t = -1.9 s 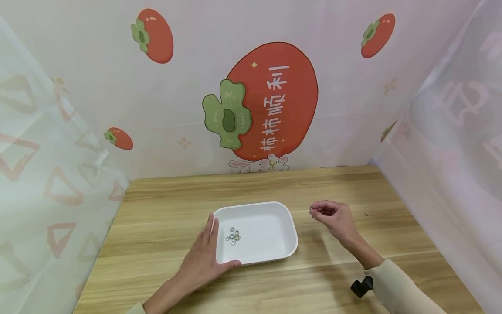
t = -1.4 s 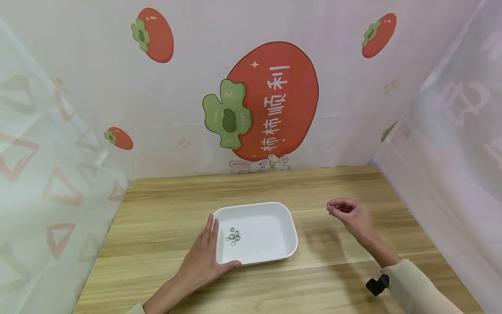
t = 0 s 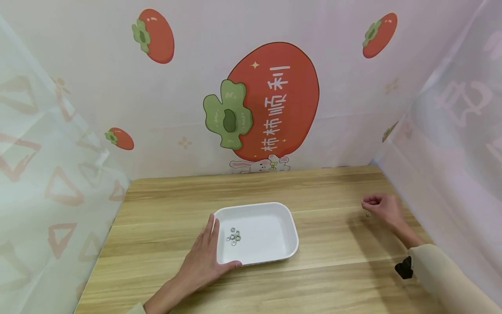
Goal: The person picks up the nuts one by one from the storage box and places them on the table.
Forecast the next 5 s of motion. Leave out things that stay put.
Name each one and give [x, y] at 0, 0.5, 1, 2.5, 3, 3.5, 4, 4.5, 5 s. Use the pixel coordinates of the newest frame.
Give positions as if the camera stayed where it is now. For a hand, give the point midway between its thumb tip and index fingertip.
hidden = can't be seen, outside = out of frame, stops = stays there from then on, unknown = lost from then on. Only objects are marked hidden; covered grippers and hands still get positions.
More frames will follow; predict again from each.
small silver hex nut: [362, 203] [363, 212] [363, 219] hidden hidden hidden hidden [364, 217] [364, 217]
right hand: [362, 205] [363, 214] [362, 220] [360, 213] [334, 202] [307, 198] [278, 201] [254, 210] [240, 226]

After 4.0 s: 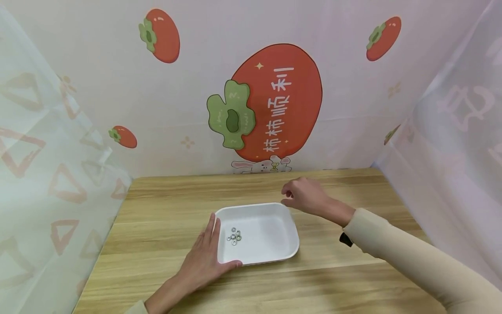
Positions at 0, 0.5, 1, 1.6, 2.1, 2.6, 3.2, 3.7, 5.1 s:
small silver hex nut: [238, 233] [238, 233] [238, 233] [238, 233] [238, 232] [238, 232] [238, 232] [238, 227] [250, 216]
right hand: [280, 202] [256, 210] [241, 225] [237, 230] [236, 231] [235, 232] [235, 233] [237, 232] [247, 220]

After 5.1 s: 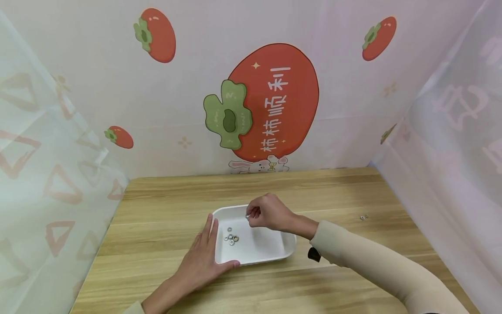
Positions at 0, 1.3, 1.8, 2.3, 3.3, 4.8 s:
small silver hex nut: [247, 216] [284, 205] [298, 205] [313, 206] [341, 214] [373, 217]
right hand: [244, 220] [282, 210] [295, 208] [310, 209] [338, 217] [374, 221]

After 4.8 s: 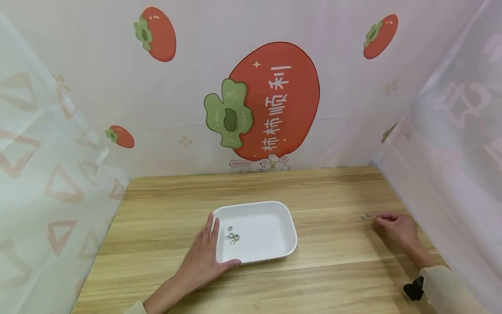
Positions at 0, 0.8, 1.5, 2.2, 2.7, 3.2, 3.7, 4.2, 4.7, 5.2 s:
right hand: [375, 220] [377, 226] [376, 223] [365, 218] [340, 214] [327, 210] [312, 208] [296, 206] [282, 204] [271, 204]

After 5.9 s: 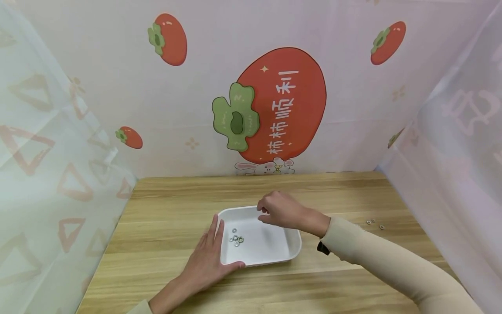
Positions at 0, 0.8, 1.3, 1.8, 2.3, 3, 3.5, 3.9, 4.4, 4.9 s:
larger metal hex nut: [241, 240] [241, 240] [241, 240] [241, 239] [240, 239] [241, 239] [242, 235] [245, 231] [248, 229] [253, 225]
right hand: [255, 218] [241, 233] [241, 241] [239, 242] [237, 241] [240, 240] [242, 238] [242, 235] [245, 233] [249, 229]

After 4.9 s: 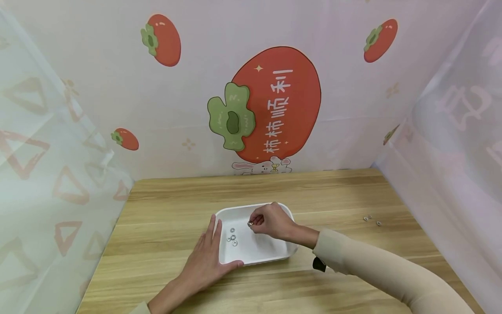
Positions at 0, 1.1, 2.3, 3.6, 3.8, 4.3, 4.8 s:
larger metal hex nut: [250, 224] [261, 217] [284, 212] [318, 209] [323, 210] [335, 211] [345, 211]
right hand: [247, 228] [257, 222] [279, 218] [315, 212] [320, 214] [333, 214] [343, 214]

